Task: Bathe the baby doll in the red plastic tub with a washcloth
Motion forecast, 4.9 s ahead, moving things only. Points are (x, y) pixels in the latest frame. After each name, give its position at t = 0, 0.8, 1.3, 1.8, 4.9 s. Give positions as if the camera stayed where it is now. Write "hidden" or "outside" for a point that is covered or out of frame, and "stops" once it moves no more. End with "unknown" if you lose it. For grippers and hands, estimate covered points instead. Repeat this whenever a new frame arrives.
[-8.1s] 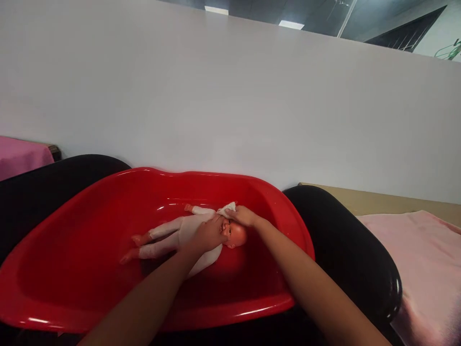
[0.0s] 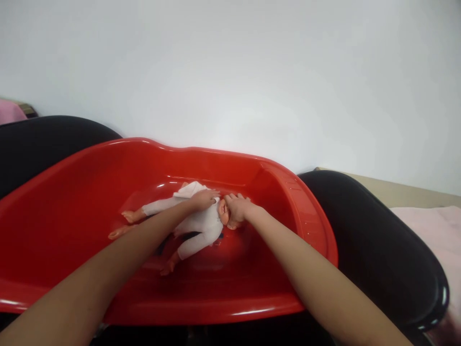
white washcloth: (193, 191) (195, 195) (197, 197) (155, 198) hidden

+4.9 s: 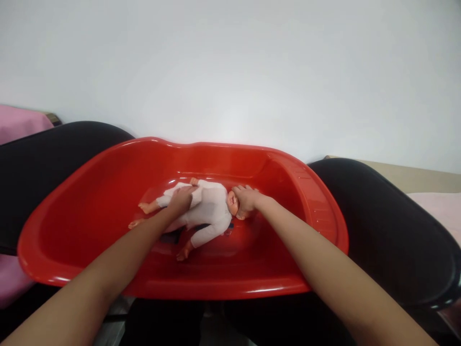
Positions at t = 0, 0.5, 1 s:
white washcloth: hidden (154, 190) (211, 198)

